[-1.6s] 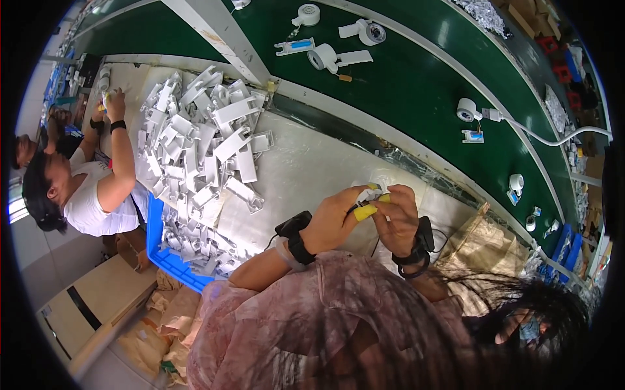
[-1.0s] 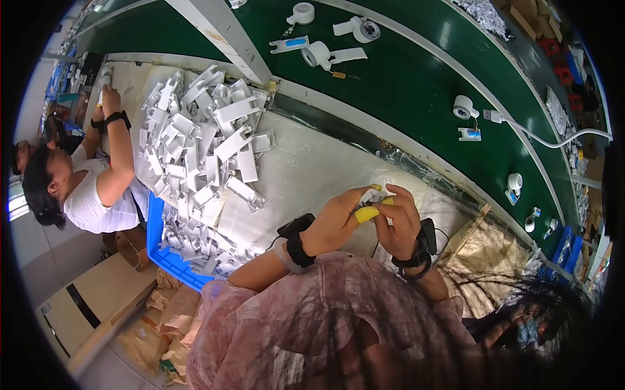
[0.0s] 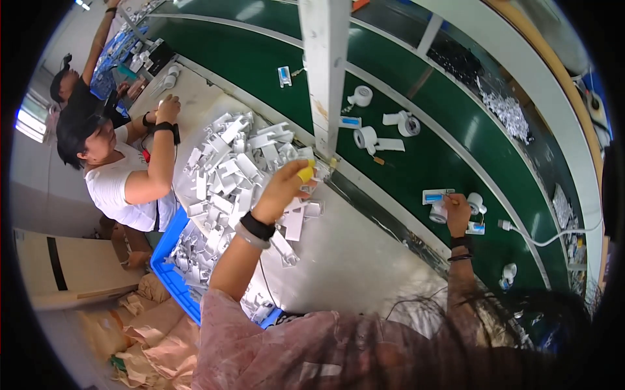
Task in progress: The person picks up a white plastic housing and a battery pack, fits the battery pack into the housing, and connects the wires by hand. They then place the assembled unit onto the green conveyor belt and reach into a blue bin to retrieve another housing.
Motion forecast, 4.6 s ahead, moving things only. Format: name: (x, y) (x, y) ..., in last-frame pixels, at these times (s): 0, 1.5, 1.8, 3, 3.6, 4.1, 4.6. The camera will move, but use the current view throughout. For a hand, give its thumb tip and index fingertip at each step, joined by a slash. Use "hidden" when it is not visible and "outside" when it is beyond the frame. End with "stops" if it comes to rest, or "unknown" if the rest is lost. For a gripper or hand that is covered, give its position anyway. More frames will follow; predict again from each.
white mini fan assembly with blue battery: (437, 204) hidden (409, 165) stops
white mini fan assembly with blue battery: (357, 105) (342, 98) (378, 125) (397, 279) stops
white mini fan assembly with blue battery: (290, 73) (297, 77) (265, 88) (373, 274) stops
white mini fan assembly with blue battery: (374, 140) (374, 140) (374, 140) (374, 140) (374, 140) (315, 120) (376, 150)
white mini fan assembly with blue battery: (476, 212) (476, 212) (476, 212) (476, 212) (443, 189) (434, 189) (437, 196)
left hand: (307, 172)/(311, 163) (290, 64)/(297, 67) (262, 84)/(275, 87) (365, 174)/(363, 158) (347, 114)/(341, 104) (318, 120)/(309, 118) (383, 137)/(378, 134)
right hand: (445, 198)/(448, 197) (342, 97)/(341, 98) (380, 127)/(377, 124) (421, 239)/(422, 234) (441, 207)/(456, 200) (429, 221)/(442, 211) (425, 231)/(431, 231)

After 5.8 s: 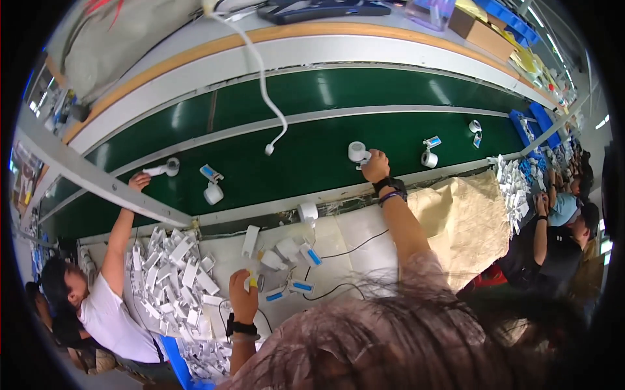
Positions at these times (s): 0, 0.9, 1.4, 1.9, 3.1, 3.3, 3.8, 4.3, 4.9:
white mini fan assembly with blue battery: (359, 154) (332, 223) (318, 287) (307, 285) (321, 309) (317, 306) (314, 308) (310, 308) (307, 305)
left hand: (251, 284)/(247, 275) (330, 252)/(305, 222) (298, 262)/(317, 259) (303, 264)/(310, 258) (317, 281)/(324, 266) (320, 284)/(326, 268) (324, 291)/(325, 269) (329, 289)/(326, 266) (322, 284)/(323, 270)
right hand: (361, 165)/(368, 153) (341, 207)/(336, 205) (324, 259)/(310, 248) (330, 265)/(324, 244) (339, 278)/(339, 273) (337, 278)/(338, 275) stops

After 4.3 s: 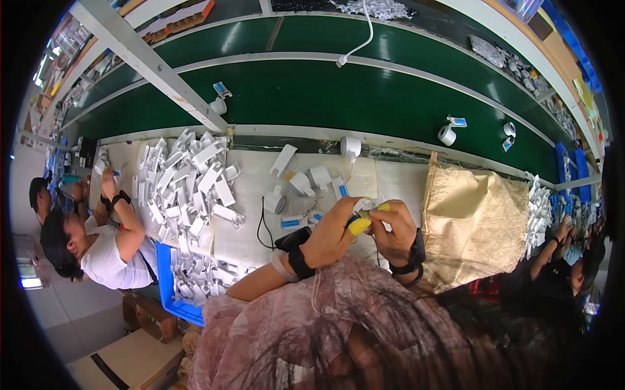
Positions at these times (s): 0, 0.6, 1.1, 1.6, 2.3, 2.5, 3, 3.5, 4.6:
white mini fan assembly with blue battery: (365, 209) (363, 207) (367, 210) (370, 209) (354, 93) (304, 81) stops
white mini fan assembly with blue battery: (449, 131) (449, 131) (449, 131) (449, 131) (449, 131) (449, 131) (416, 128) (376, 108) (327, 202)
left hand: (359, 226)/(364, 200) (353, 219)/(359, 204) (357, 223)/(364, 211) (358, 222)/(364, 208) (320, 195)/(328, 188) (309, 192)/(317, 186) (320, 197)/(326, 190) (316, 209)/(320, 195) (326, 192)/(333, 186)
right hand: (371, 218)/(374, 213) (367, 219)/(370, 212) (369, 222)/(372, 216) (369, 221)/(372, 215) (363, 103)/(367, 97) (399, 102)/(408, 93) (409, 119)/(413, 123) (387, 109)/(388, 111) (357, 197)/(360, 189)

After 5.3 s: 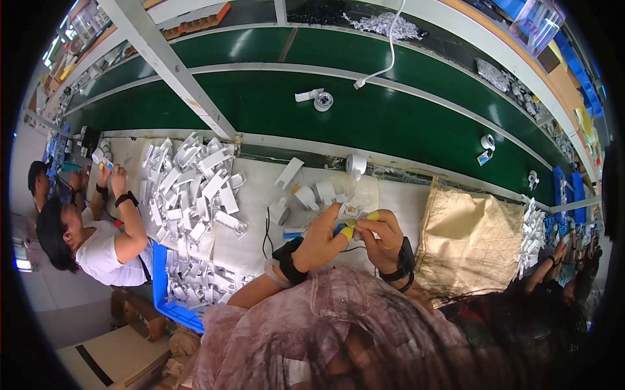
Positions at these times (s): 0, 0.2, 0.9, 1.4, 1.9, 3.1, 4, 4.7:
white mini fan assembly with blue battery: (353, 175) (353, 175) (353, 175) (353, 175) (353, 175) (353, 175) (352, 181) (329, 237)
white mini fan assembly with blue battery: (350, 218) (351, 219) (356, 223) (370, 219) (389, 226) (378, 182) (385, 91) (385, 91)
left hand: (343, 230)/(348, 211) (345, 230)/(351, 209) (350, 233)/(355, 217) (343, 229)/(347, 218) (347, 228)/(350, 224) (341, 221)/(341, 200) (329, 223)/(330, 203) (335, 217)/(339, 206)
right hand: (358, 229)/(360, 223) (359, 229)/(362, 224) (361, 229)/(364, 224) (353, 231)/(355, 225) (358, 235)/(363, 226) (381, 189)/(382, 185) (351, 197)/(350, 195) (351, 244)/(348, 236)

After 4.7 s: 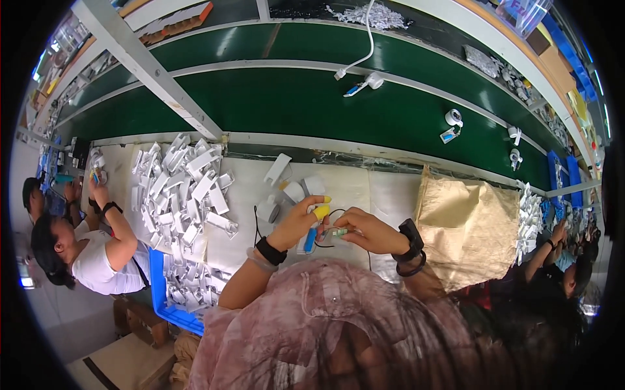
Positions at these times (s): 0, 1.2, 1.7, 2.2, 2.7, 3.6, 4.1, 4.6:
white mini fan assembly with blue battery: (319, 233) (339, 213) (343, 213) (343, 212) (340, 207) (336, 192) (323, 165) (304, 95)
left hand: (324, 213)/(329, 201) (334, 225)/(340, 211) (336, 227)/(342, 212) (343, 230)/(343, 205) (339, 227)/(342, 211) (342, 229)/(342, 219) (321, 207)/(321, 190) (267, 195)/(270, 184)
right hand: (342, 239)/(338, 231) (349, 226)/(349, 220) (351, 225)/(352, 219) (351, 226)/(352, 219) (350, 226)/(351, 219) (349, 225)/(350, 219) (348, 183)/(348, 179) (305, 170)/(312, 170)

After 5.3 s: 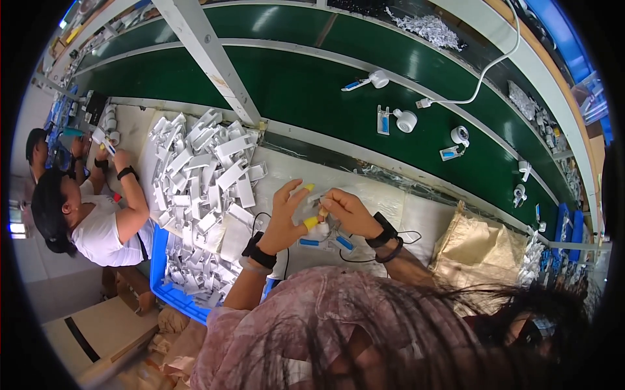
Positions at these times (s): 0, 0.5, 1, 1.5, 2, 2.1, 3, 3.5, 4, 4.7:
white mini fan assembly with blue battery: (316, 207) (360, 244) (355, 238) (362, 235) (370, 231) (370, 231) (374, 231) (373, 228) (352, 175) (326, 109)
left hand: (309, 216)/(308, 188) (358, 256)/(368, 223) (360, 232)/(362, 222) (353, 232)/(364, 219) (358, 244)/(369, 225) (361, 244)/(370, 225) (365, 241)/(372, 223) (358, 223)/(373, 221) (327, 174)/(335, 168) (309, 191)/(315, 180)
right hand: (325, 203)/(322, 208) (390, 230)/(367, 234) (377, 241)/(381, 234) (374, 238)/(379, 232) (373, 240)/(376, 236) (374, 240)/(377, 236) (375, 240)/(379, 236) (389, 230)/(390, 208) (364, 178)/(371, 164) (416, 142)/(417, 133)

